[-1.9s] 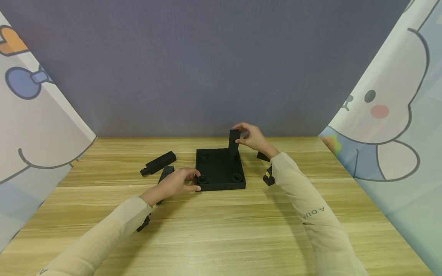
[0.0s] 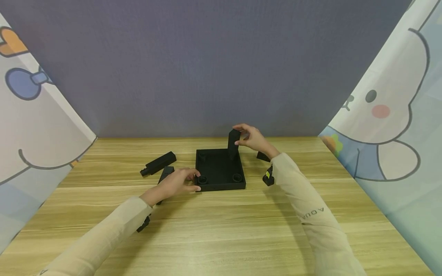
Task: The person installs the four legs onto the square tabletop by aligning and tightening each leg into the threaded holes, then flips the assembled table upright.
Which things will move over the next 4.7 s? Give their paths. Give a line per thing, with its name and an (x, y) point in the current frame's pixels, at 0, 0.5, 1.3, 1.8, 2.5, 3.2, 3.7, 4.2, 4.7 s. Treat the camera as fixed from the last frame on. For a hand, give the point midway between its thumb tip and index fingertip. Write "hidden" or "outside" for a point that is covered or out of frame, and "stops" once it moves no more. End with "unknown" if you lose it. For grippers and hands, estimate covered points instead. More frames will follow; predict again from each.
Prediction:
right hand: (233, 135) (233, 136) (232, 136) (232, 136) (235, 136) (235, 136) (235, 136) (238, 136) (249, 140)

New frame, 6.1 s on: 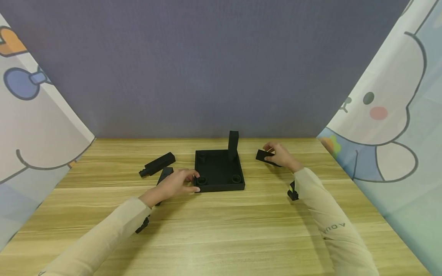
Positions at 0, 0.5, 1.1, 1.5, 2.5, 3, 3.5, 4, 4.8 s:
black square table leg: (269, 158) (267, 158) (268, 157) (272, 157) (273, 153) (271, 151) (266, 149) (258, 152) (246, 156)
right hand: (265, 154) (264, 155) (265, 154) (267, 152) (272, 145) (272, 142) (269, 141) (261, 144) (250, 150)

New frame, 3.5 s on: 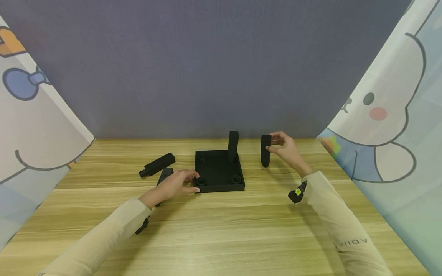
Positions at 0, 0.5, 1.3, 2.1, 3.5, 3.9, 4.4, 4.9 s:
black square table leg: (266, 150) (258, 153) (246, 157) (240, 165) stops
right hand: (269, 142) (261, 145) (250, 151) (244, 159) (241, 161) stops

